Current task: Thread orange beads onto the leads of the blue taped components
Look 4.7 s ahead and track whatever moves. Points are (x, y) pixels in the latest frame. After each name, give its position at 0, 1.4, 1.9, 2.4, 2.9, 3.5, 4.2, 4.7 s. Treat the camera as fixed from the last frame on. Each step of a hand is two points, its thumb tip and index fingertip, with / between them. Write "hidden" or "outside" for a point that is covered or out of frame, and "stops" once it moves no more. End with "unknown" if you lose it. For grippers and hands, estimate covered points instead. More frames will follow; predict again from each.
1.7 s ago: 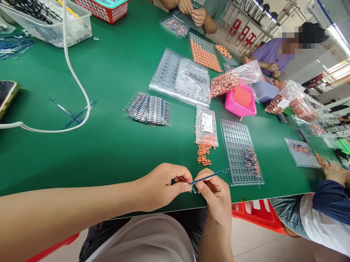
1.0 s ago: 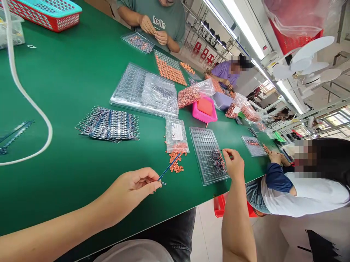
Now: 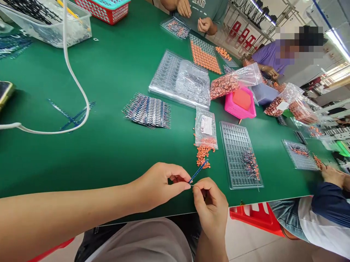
thin blue carrier strip: (197, 172) (188, 155) (187, 152) (192, 165) (191, 171) (194, 176) (195, 177) (191, 163)
small component with wire lead: (192, 186) (191, 179) (192, 177) (193, 183) (193, 185) (193, 187) (193, 188) (193, 182)
left hand: (191, 184)/(190, 187) (191, 176)/(184, 178) (191, 174)/(185, 176) (190, 179)/(189, 182) (188, 182)/(189, 187) (188, 184)/(191, 188) (188, 184)/(191, 189) (191, 179)/(189, 183)
right hand: (196, 188)/(194, 194) (196, 181)/(195, 181) (196, 181)/(196, 179) (197, 181)/(196, 182) (198, 181)/(197, 181) (198, 182)/(197, 181) (198, 182)/(197, 179) (197, 183)/(197, 184)

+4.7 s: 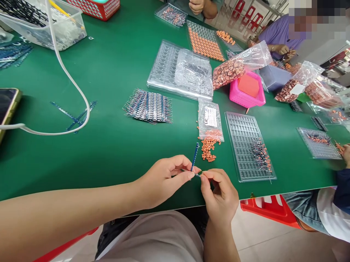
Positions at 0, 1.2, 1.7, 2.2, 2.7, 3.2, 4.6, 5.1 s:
thin blue carrier strip: (195, 156) (204, 158) (204, 157) (205, 157) (200, 156) (201, 156) (201, 157) (204, 163)
small component with wire lead: (198, 175) (197, 176) (197, 176) (197, 176) (198, 177) (198, 178) (198, 180) (198, 187)
left hand: (195, 173)/(193, 177) (194, 174)/(192, 178) (194, 174)/(192, 177) (195, 175)/(193, 176) (196, 175)/(192, 180) (194, 176)/(191, 182) (194, 179)/(191, 189) (194, 184)/(192, 194)
right hand: (203, 177)/(202, 177) (201, 179)/(200, 181) (200, 180)/(200, 181) (200, 180)/(200, 182) (202, 180)/(201, 182) (202, 181)/(201, 183) (200, 182)/(201, 185) (198, 186)/(198, 186)

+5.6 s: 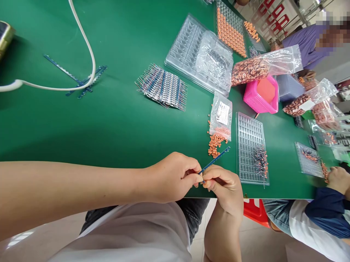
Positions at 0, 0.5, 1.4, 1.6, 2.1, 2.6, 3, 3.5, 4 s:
thin blue carrier strip: (214, 160) (216, 163) (207, 147) (207, 147) (206, 146) (202, 144) (203, 145) (207, 150) (203, 148)
small component with wire lead: (203, 182) (202, 182) (205, 171) (205, 171) (205, 171) (202, 171) (203, 171) (203, 169) (199, 169)
left hand: (199, 178)/(196, 187) (198, 177)/(193, 188) (205, 172)/(198, 175) (204, 172)/(197, 175) (204, 170)/(199, 175) (205, 165)/(200, 177) (206, 167)/(200, 177) (201, 166)/(195, 177) (196, 166)/(189, 173)
right hand: (203, 181)/(204, 180) (201, 181)/(203, 179) (205, 175)/(205, 171) (204, 175)/(204, 171) (204, 174)/(203, 171) (204, 174)/(203, 171) (205, 175)/(204, 171) (204, 172)/(203, 173) (202, 172)/(200, 174)

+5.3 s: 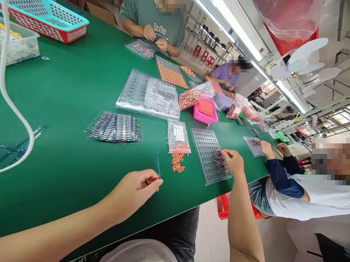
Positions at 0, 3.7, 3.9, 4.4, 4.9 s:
blue and silver component sheet: (116, 127) (127, 128) (127, 127) (125, 128) (122, 127)
left hand: (164, 179)/(156, 192) (123, 144)/(128, 113) (124, 144)/(128, 111) (124, 141)/(125, 111) (119, 138)/(119, 109)

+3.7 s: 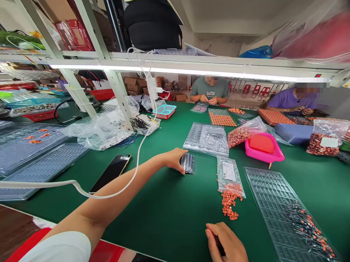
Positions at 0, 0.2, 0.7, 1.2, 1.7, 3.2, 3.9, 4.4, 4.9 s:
blue and silver component sheet: (188, 163) (187, 162) (187, 162) (185, 162) (210, 225) (198, 223) (199, 223) (199, 224) (198, 213)
left hand: (184, 175)/(189, 152) (185, 175)/(189, 151) (185, 172)/(188, 151) (183, 170)/(184, 150) (199, 241)/(222, 203) (207, 209)/(207, 210) (207, 210)/(208, 212) (207, 211)/(208, 213) (205, 201)/(205, 203)

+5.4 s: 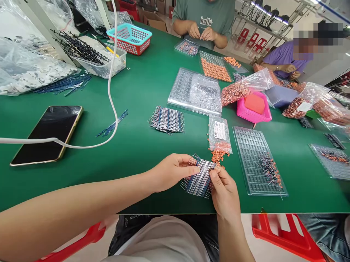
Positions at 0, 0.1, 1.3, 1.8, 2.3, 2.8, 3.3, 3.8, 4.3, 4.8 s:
blue and silver component sheet: (200, 177) (199, 177) (199, 177) (202, 169) (203, 170) (202, 170) (203, 166) (207, 159) stops
left hand: (203, 172)/(201, 172) (203, 171)/(200, 172) (202, 170)/(201, 171) (202, 167)/(201, 162) (203, 172)/(200, 173) (203, 173)/(199, 174) (203, 169)/(199, 171) (205, 173)/(204, 168) (206, 176)/(203, 175) (208, 176)/(204, 177)

